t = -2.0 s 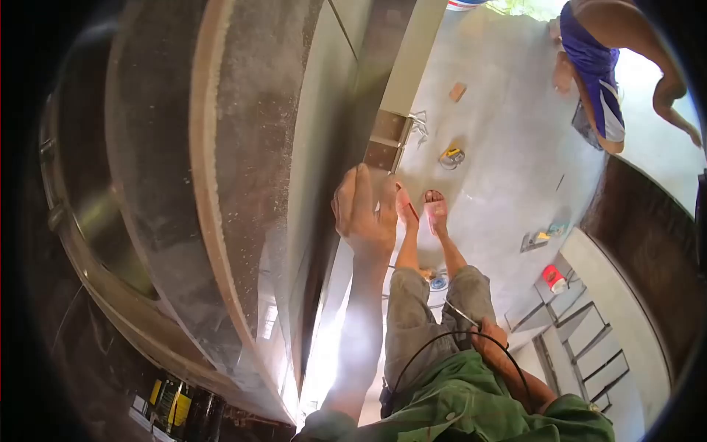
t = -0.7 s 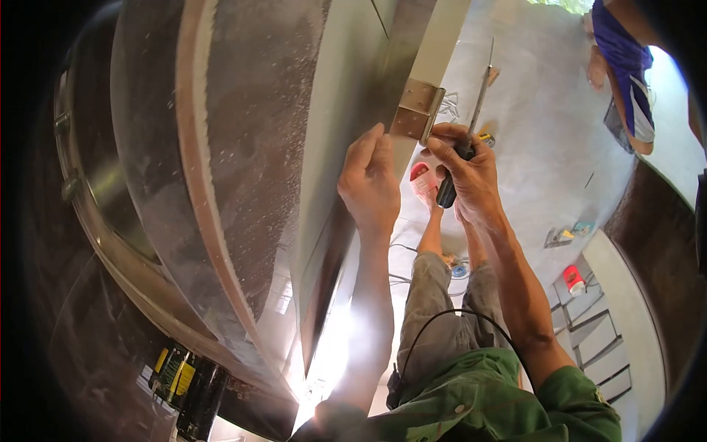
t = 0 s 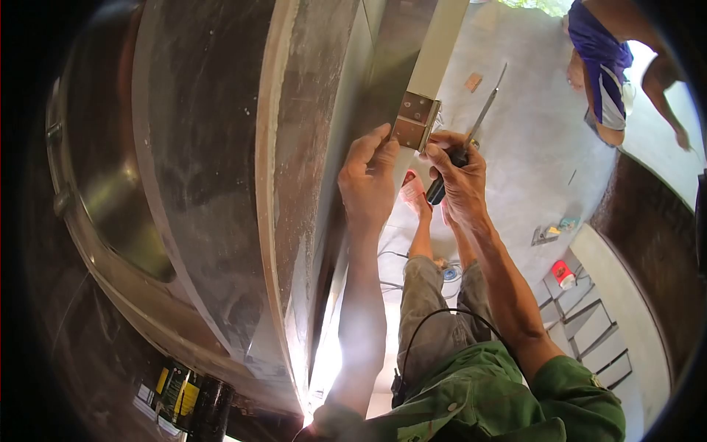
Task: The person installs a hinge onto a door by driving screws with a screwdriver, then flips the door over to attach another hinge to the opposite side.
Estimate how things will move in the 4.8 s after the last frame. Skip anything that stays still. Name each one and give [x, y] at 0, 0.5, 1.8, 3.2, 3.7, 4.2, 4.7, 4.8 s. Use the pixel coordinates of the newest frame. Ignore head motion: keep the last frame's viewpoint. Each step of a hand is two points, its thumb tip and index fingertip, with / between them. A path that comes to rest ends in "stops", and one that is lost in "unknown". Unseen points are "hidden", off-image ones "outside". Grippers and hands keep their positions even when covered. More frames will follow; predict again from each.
black-handled screwdriver: [465, 145] [473, 190] [427, 192] [471, 234] [454, 129] [447, 123] [433, 111] [443, 108]
left hand: [392, 141]/[386, 129] [426, 216]/[406, 187] [474, 266]/[457, 211] [460, 352]/[429, 316] [461, 201]/[422, 160] [442, 195]/[415, 148] [468, 161]/[477, 101] [481, 149]/[499, 91]
right hand: [431, 146]/[432, 139] [474, 169]/[459, 171] [435, 127]/[415, 147] [490, 114]/[484, 120] [467, 172]/[461, 157] [441, 148]/[427, 139] [433, 96]/[417, 97] [435, 96]/[422, 96]

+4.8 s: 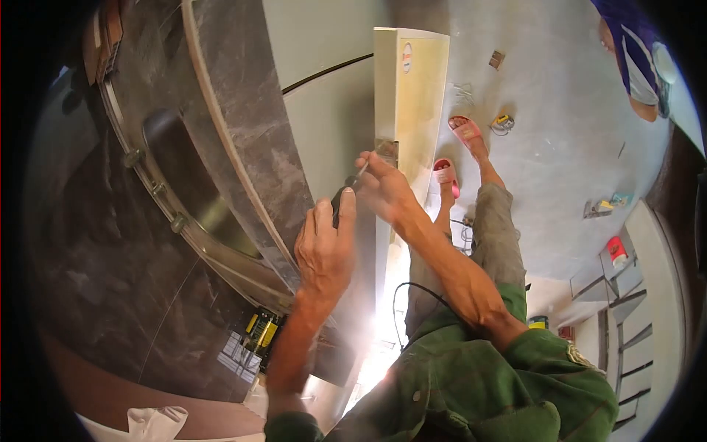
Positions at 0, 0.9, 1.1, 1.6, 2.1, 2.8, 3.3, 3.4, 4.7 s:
left hand: [343, 216]/[346, 190] [346, 188]/[332, 182] [333, 215]/[327, 191] [338, 216]/[321, 196] [327, 213]/[310, 207] [346, 225]/[323, 217] [338, 225]/[318, 203] [335, 223]/[315, 205] [338, 223]/[315, 208]

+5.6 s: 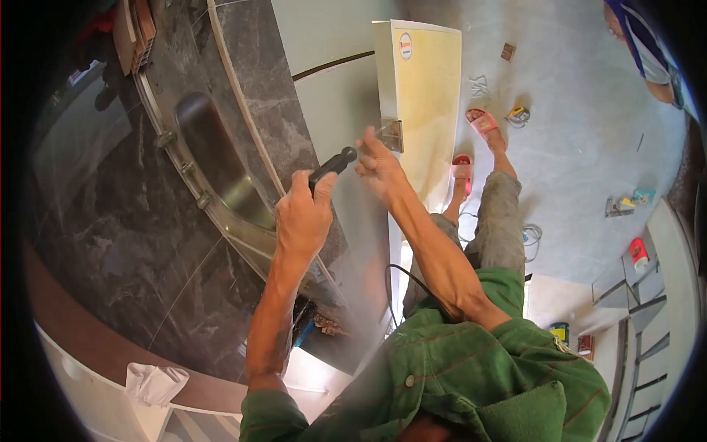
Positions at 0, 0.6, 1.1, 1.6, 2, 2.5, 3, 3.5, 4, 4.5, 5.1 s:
left hand: [332, 182]/[314, 168] [331, 187]/[315, 174] [330, 177]/[319, 159] [325, 173]/[310, 156] [324, 173]/[311, 156] [327, 181]/[317, 162] [325, 178]/[309, 161] [315, 174]/[299, 162] [312, 180]/[298, 168] [311, 177]/[299, 165] [334, 172]/[318, 158]
right hand: [365, 131]/[365, 140] [380, 127]/[370, 137] [371, 127]/[367, 138] [369, 127]/[363, 135] [369, 125]/[362, 137] [369, 127]/[365, 137] [371, 127]/[362, 136] [367, 130]/[362, 138] [369, 128]/[365, 139] [383, 128]/[373, 131] [382, 123]/[374, 123]

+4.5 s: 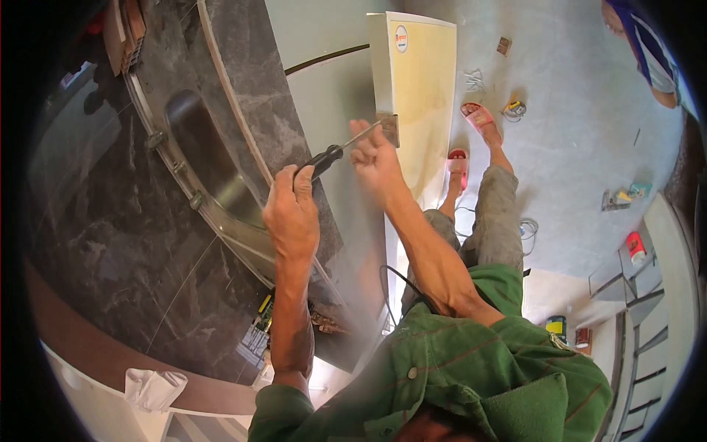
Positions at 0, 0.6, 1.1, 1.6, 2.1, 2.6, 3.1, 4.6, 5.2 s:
black-handled screwdriver: [335, 151] [337, 149] [335, 152] [336, 153] [341, 159] [349, 153] [349, 162] [357, 160] [349, 163]
left hand: [305, 175]/[292, 163] [328, 170]/[312, 154] [319, 173]/[302, 161] [321, 179]/[301, 173] [319, 194]/[306, 184] [341, 182]/[320, 175] [328, 187]/[323, 183] [347, 188]/[331, 168] [327, 174]/[328, 195]
right hand: [378, 122]/[368, 126] [377, 118]/[369, 118] [378, 118]/[372, 118] [378, 122]/[373, 120] [378, 121]/[376, 123] [387, 124]/[379, 118] [388, 125]/[382, 123] stops

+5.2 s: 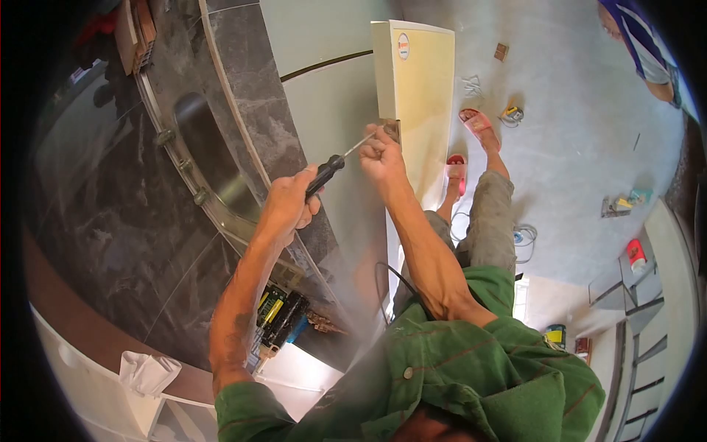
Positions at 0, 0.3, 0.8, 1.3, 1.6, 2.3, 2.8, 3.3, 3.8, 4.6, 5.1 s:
black-handled screwdriver: [336, 161] [316, 159] [360, 165] [365, 163] [359, 166] [363, 171] [364, 148] [362, 152] [358, 148] stops
left hand: [315, 171]/[317, 190] [299, 190]/[308, 198] [376, 178]/[366, 180] [378, 178]/[366, 176] [369, 184]/[357, 176] [362, 171]/[356, 168] [366, 149]/[361, 144] [370, 151]/[364, 138] [369, 150]/[362, 132] stops
right hand: [380, 127]/[374, 126] [380, 125]/[377, 127] [379, 120]/[377, 128] [361, 143]/[359, 143] [406, 130]/[404, 126] [389, 144]/[394, 125] [388, 155]/[388, 118] stops

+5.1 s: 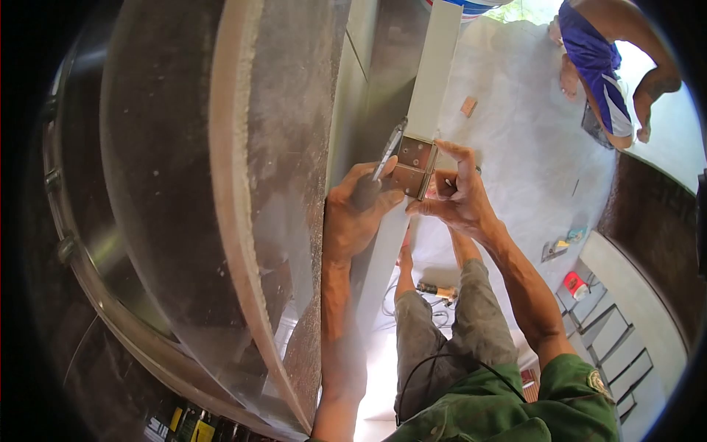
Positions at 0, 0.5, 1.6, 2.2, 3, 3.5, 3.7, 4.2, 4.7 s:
black-handled screwdriver: [373, 181] [365, 185] [410, 213] [363, 190] [402, 307] [442, 364] [441, 402] outside outside
left hand: [399, 195]/[388, 165] [395, 192]/[387, 183] [424, 211]/[411, 213] [398, 196]/[379, 191] [418, 303]/[410, 304] [457, 385]/[437, 368] [446, 413]/[435, 395] outside outside
right hand: [411, 210]/[435, 146] [427, 196]/[429, 189] [427, 196]/[416, 199] [424, 194]/[420, 193] [442, 256]/[430, 251] [447, 262]/[442, 266] [439, 321]/[431, 313] outside outside

